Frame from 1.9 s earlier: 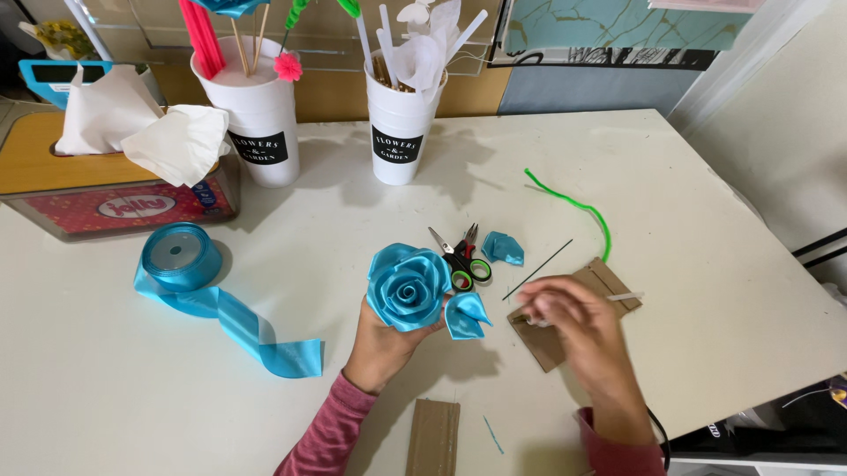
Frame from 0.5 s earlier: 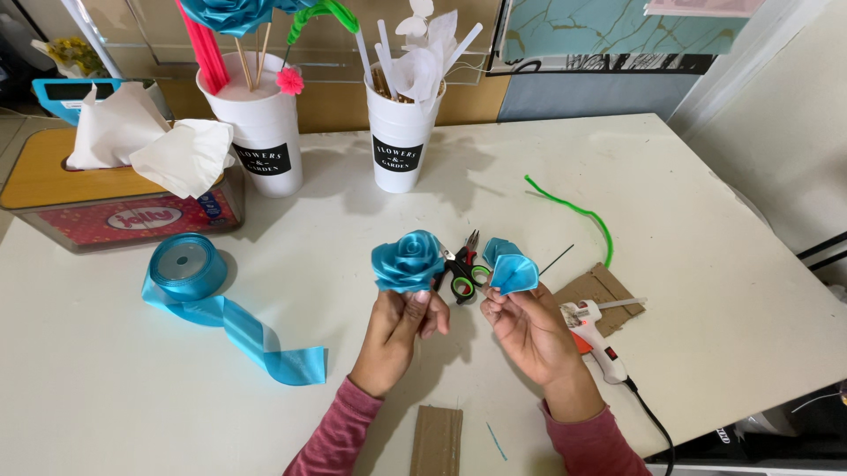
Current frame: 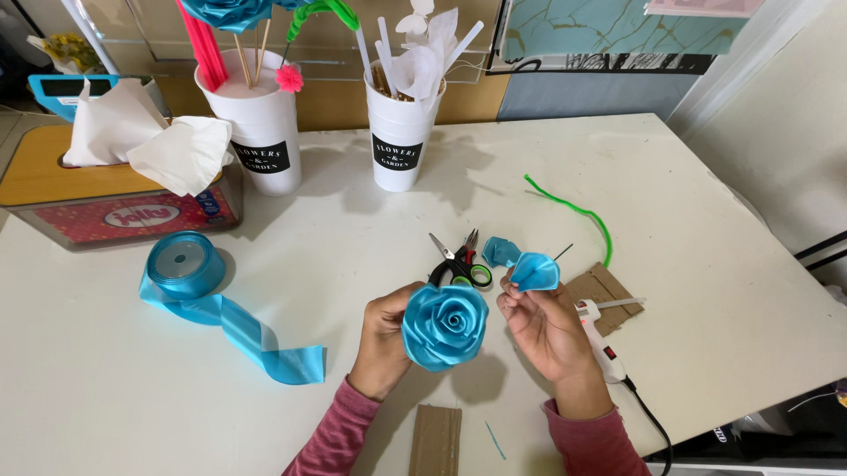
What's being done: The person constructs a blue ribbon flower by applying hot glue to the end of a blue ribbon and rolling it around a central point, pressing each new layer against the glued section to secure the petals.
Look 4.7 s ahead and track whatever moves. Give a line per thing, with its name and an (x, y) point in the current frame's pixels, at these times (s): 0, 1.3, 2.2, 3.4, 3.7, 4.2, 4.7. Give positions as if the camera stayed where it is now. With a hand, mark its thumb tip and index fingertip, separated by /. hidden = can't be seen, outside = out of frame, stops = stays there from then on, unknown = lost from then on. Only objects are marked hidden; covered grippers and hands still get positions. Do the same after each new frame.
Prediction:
blue ribbon rose: (445, 325) (466, 331) (459, 324) (439, 291) (452, 300) (461, 307) (464, 306)
blue ribbon petal: (535, 272) (512, 337) (501, 337) (478, 316) hidden hidden hidden
left hand: (450, 316)/(441, 324) (453, 323)/(457, 331) (449, 321)/(455, 325) (436, 307)/(432, 328) (439, 313)/(444, 311) (438, 310)/(444, 319) (435, 306)/(436, 323)
right hand: (525, 288)/(523, 281) (504, 337)/(501, 318) (490, 336)/(491, 312) (471, 318)/(474, 319) (469, 323)/(479, 320) (471, 314)/(472, 303) (478, 306)/(470, 298)

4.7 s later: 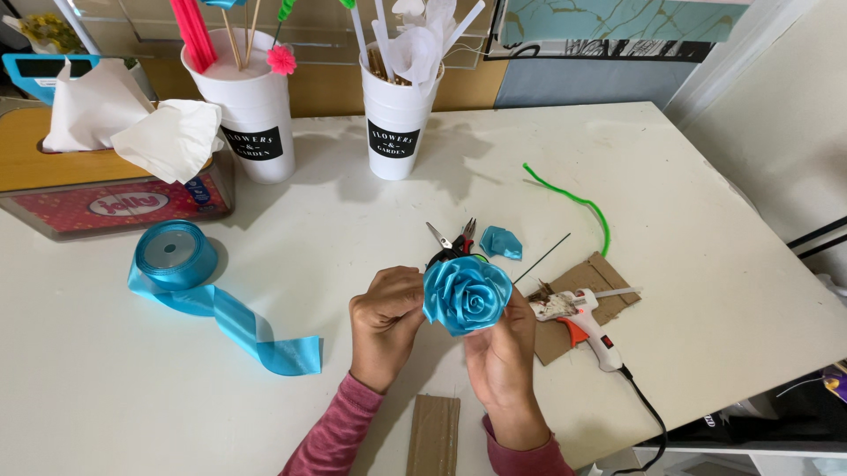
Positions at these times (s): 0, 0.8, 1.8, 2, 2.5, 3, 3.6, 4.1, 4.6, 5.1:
right hand: (481, 295)/(472, 287) (473, 304)/(468, 295) (467, 310)/(463, 301) (467, 307)/(459, 299) (465, 310)/(463, 303) (466, 305)/(459, 298) (469, 306)/(462, 290) (477, 305)/(476, 291) (467, 307)/(460, 297) (475, 306)/(464, 295)

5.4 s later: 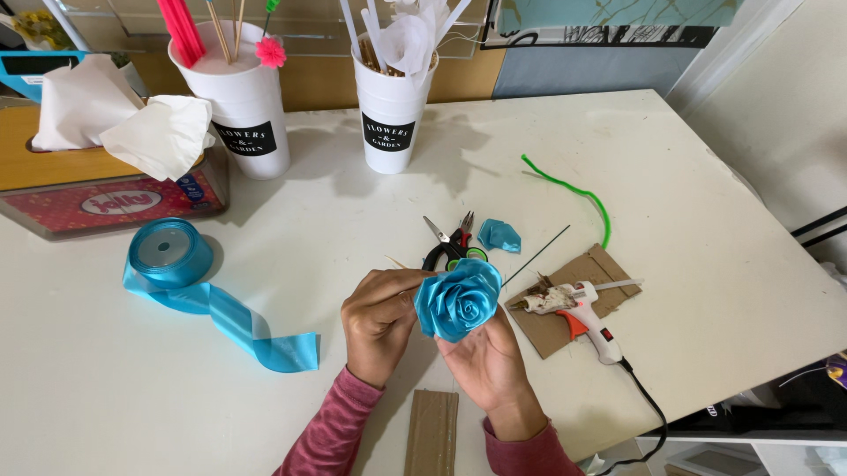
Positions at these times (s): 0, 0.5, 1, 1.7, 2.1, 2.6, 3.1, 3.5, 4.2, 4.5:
blue ribbon rose: (458, 300) (457, 296) (461, 306) (461, 302) (462, 296) (463, 302) (451, 290) (450, 292) (451, 294) (446, 285)
left hand: (425, 287)/(436, 302) (414, 285)/(428, 302) (434, 293)/(443, 307) (422, 292)/(426, 316) (418, 292)/(427, 313) (424, 291)/(435, 309) (418, 292)/(417, 314) (421, 291)/(418, 315) (427, 292)/(426, 310) (416, 289)/(413, 314)
right hand: (474, 299)/(459, 284) (475, 294)/(458, 286) (475, 298)/(459, 275) (476, 294)/(470, 271) (469, 302)/(468, 289) (478, 299)/(468, 280) (460, 317)/(471, 318) (450, 314)/(453, 298) (458, 308)/(456, 304) (479, 305)/(468, 276)

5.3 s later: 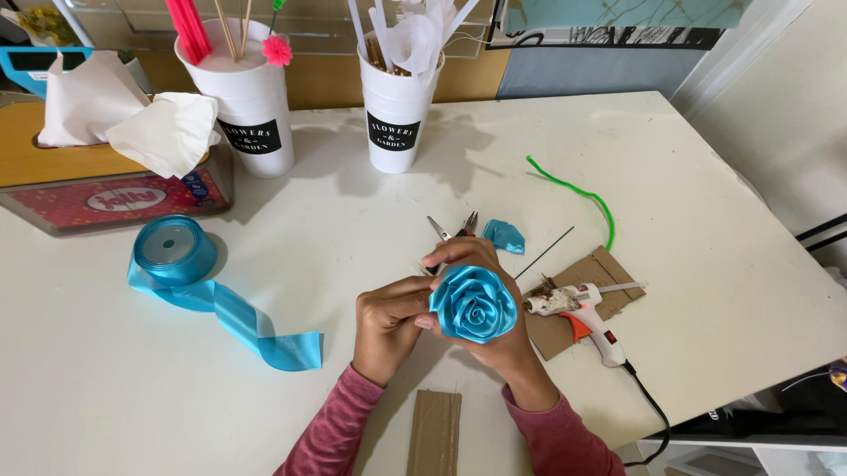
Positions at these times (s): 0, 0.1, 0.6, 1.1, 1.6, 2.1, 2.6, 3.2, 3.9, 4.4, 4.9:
blue ribbon rose: (472, 304) (472, 304) (471, 299) (443, 277) (440, 281) (451, 269) (411, 254) (436, 258) (406, 274) (409, 268) (372, 278)
blue ribbon petal: (507, 238) (507, 238) (507, 238) (507, 238) (507, 238) (513, 234) (508, 299) (500, 298) (484, 282) (473, 285) (457, 287)
left hand: (444, 299)/(453, 300) (443, 299)/(453, 301) (444, 298)/(450, 309) (431, 287)/(433, 298) (434, 289)/(436, 293) (436, 283)/(439, 276) (422, 290)/(420, 296) (466, 305)/(457, 305) (451, 298)/(445, 289) (453, 298)/(446, 289) (438, 295)/(431, 280)
right hand: (415, 320)/(433, 289) (414, 319)/(434, 291) (420, 314)/(441, 280) (449, 305)/(468, 247) (531, 240)/(530, 229) (525, 234)/(525, 228) (505, 284)/(494, 280) (474, 283)/(487, 258) (470, 303)/(489, 272) (471, 296)/(481, 289) (585, 338)/(623, 320)

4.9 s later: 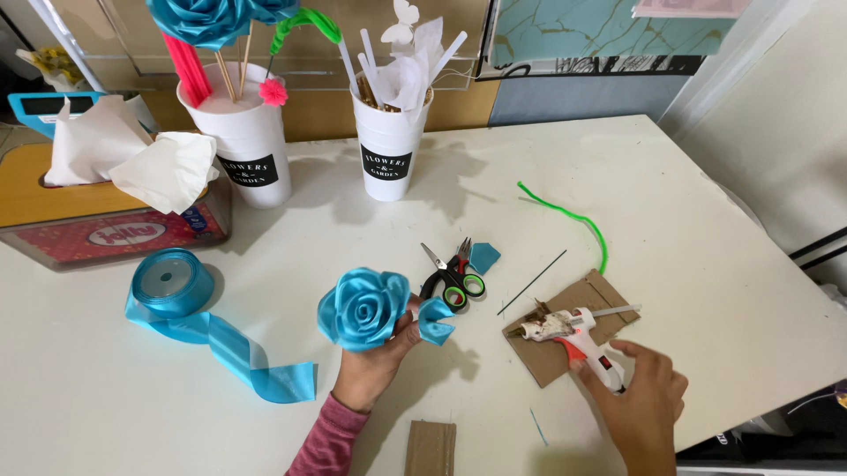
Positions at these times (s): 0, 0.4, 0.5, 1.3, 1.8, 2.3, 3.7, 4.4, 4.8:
blue ribbon rose: (363, 308) (343, 343) (343, 341) (352, 343) (352, 345) (351, 346) (351, 342) (354, 351) (362, 359)
blue ribbon petal: (434, 321) (449, 332) (448, 332) (449, 333) (444, 330) stops
white hot glue gun: (578, 333) (585, 331) (599, 328) (554, 341) (555, 343) (555, 343) (586, 335) stops
left hand: (427, 323)/(421, 309) (437, 331)/(435, 332) (439, 329)/(435, 331) (442, 333)/(434, 329) (439, 331)/(442, 323) (440, 331)/(442, 325) (438, 327)/(434, 328) (439, 324)/(436, 319) (436, 324)/(422, 313)
right hand: (577, 363)/(615, 345) (573, 367)/(601, 344) (586, 371)/(611, 351) (523, 382)/(546, 380) (527, 383)/(547, 387) (529, 384)/(550, 390) (440, 344)/(455, 327) (461, 329)/(464, 336) (449, 338)/(456, 341)

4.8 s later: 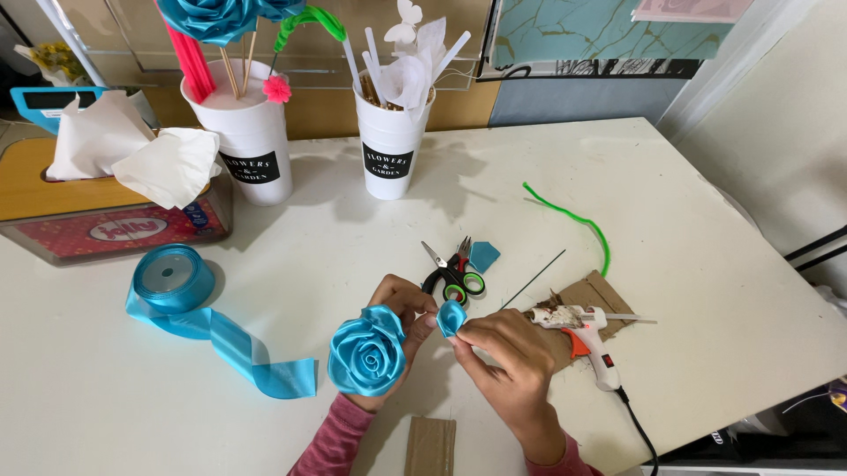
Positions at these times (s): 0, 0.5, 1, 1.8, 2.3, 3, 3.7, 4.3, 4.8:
blue ribbon rose: (367, 352) (376, 354) (378, 351) (385, 347) (402, 355) (414, 354) (418, 355) (418, 350) (434, 364)
blue ribbon petal: (451, 317) (452, 321) (459, 344) (461, 346) (442, 359) (454, 351) (454, 339) (457, 335) (490, 300)
left hand: (440, 318)/(425, 307) (436, 315)/(432, 313) (442, 332)/(446, 343) (424, 317)/(439, 283) (435, 336)/(434, 283) (438, 333)/(429, 277) (428, 322)/(425, 276) (434, 323)/(423, 272) (451, 351)/(420, 295)
right hand: (453, 332)/(459, 334) (446, 336)/(458, 336) (476, 332)/(474, 324) (461, 354)/(466, 332) (431, 368)/(450, 346) (443, 350)/(445, 335) (432, 352)/(434, 333) (434, 345)/(436, 330) (485, 306)/(471, 313)

